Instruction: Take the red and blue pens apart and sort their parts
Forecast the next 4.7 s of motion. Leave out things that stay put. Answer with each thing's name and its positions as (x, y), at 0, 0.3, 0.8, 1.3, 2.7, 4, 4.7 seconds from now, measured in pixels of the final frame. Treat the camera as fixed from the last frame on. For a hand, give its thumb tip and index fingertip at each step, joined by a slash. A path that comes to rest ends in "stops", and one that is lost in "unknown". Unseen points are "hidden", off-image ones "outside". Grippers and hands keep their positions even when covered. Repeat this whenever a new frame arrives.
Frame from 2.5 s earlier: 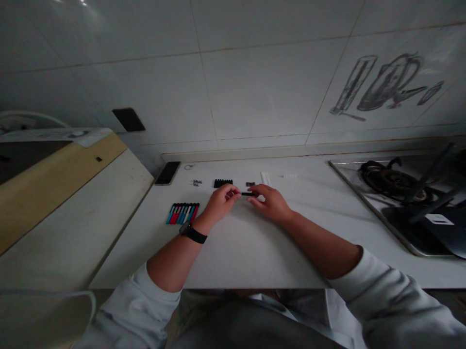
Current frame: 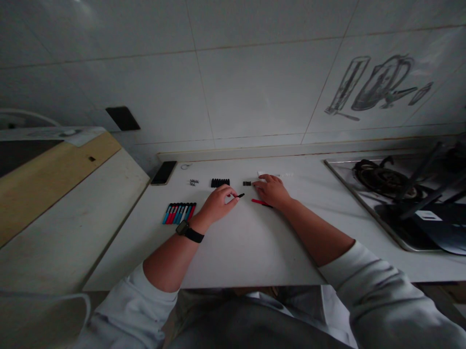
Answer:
right hand: (258, 189)/(253, 185) (262, 188)/(255, 184) (262, 189)/(256, 187) (259, 191)/(256, 192) (247, 192)/(249, 191) (273, 185)/(268, 185) (273, 191)/(269, 193)

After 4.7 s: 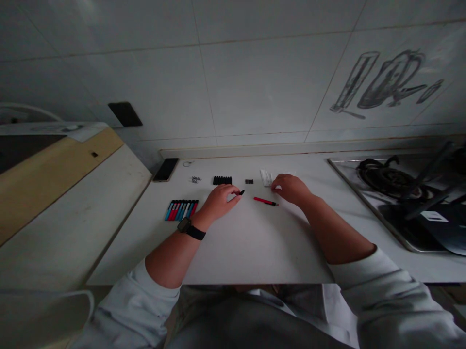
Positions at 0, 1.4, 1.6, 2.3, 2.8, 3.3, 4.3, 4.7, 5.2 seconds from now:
black pen grip section: (240, 193) (242, 192) (242, 193) (245, 198) (237, 183) (238, 185) (239, 188) (244, 193) (244, 195)
red pen barrel: (265, 202) (265, 202) (265, 202) (262, 200) (260, 200) (264, 180) (262, 183) (256, 192) (254, 194)
thin white pen refill: (269, 187) (254, 190) (251, 192) hidden hidden hidden hidden hidden hidden
left hand: (240, 197)/(240, 195) (238, 195)/(239, 193) (238, 196)/(239, 194) (243, 201)/(243, 199) (235, 187)/(235, 185) (234, 188)/(235, 186) (236, 191)/(236, 188) (239, 195)/(240, 194) (240, 196)/(242, 196)
right hand: (275, 190)/(271, 192) (260, 189)/(258, 191) (258, 192)/(255, 193) (252, 198)/(247, 197) (259, 195)/(259, 194) (262, 184)/(259, 183) (262, 185)/(257, 185) (256, 193)/(253, 192) (254, 195)/(251, 194)

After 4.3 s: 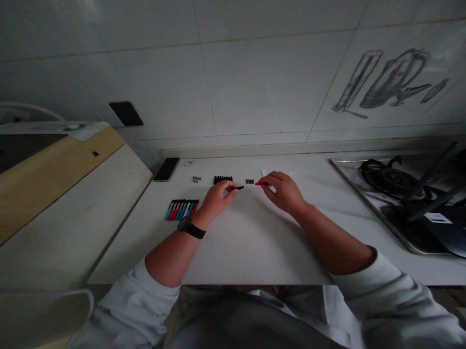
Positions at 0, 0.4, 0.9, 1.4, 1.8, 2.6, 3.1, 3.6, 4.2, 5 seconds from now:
red pen barrel: (263, 183) (257, 192) (254, 194) stops
left hand: (236, 191)/(237, 188) (240, 195)/(241, 194) (240, 196)/(242, 196) (238, 195)/(239, 202) (240, 196)/(241, 193) (238, 191)/(238, 198) (240, 197)/(240, 194) (241, 196)/(240, 191) (240, 195)/(240, 196) (239, 194)/(239, 195)
right hand: (262, 185)/(258, 185) (257, 193)/(254, 192) (255, 195)/(251, 194) stops

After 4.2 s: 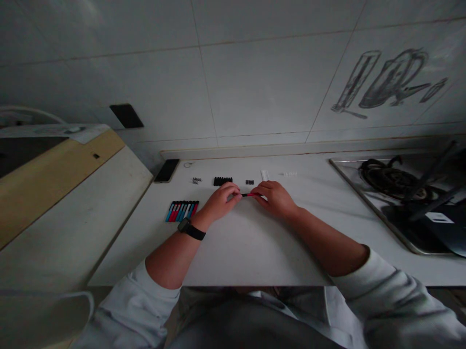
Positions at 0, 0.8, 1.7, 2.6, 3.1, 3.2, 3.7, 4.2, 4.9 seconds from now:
black pen grip section: (244, 195) (243, 195) (273, 192) (324, 165) hidden hidden hidden hidden (344, 194)
red pen barrel: (254, 195) (254, 196) (275, 175) (337, 148) (338, 164) (338, 166) (333, 178) (332, 178) (335, 182)
right hand: (254, 196)/(251, 195) (254, 197)/(251, 196) (276, 168)/(277, 163) (341, 142)/(345, 136) unknown

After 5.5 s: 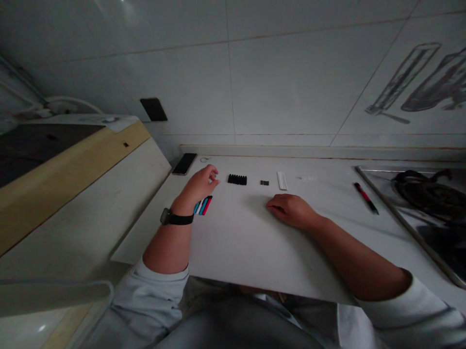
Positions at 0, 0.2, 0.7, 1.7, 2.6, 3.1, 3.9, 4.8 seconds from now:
red pen barrel: (208, 206) (208, 206) (212, 207) (257, 195) (254, 192) (255, 196) (257, 201) (273, 216)
left hand: (218, 183)/(219, 176) (206, 195)/(206, 187) (218, 199)/(212, 198) (261, 201)/(259, 197) (252, 199)/(252, 195) (254, 202)/(256, 198) (259, 205)/(263, 203) (256, 196)/(258, 192)
right hand: (272, 208)/(267, 210) (271, 208)/(266, 210) (271, 208)/(266, 209) (265, 205)/(262, 204) (319, 179)/(317, 178) (292, 178)/(291, 177) (268, 195)/(268, 195) (271, 203)/(271, 204)

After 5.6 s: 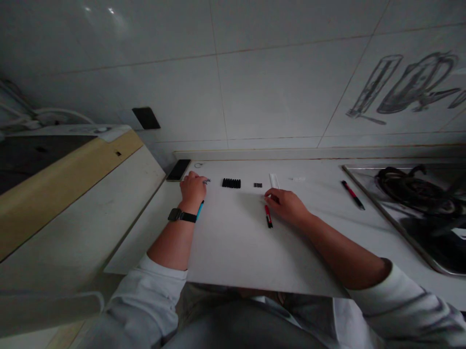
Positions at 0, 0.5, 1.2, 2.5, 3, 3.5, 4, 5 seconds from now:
left hand: (204, 184)/(207, 180) (212, 187)/(213, 186) (222, 179)/(220, 178) (249, 192)/(246, 190) stops
right hand: (267, 199)/(264, 199) (265, 195)/(260, 194) (248, 186)/(242, 184) (260, 189)/(259, 186) (258, 192)/(257, 189) stops

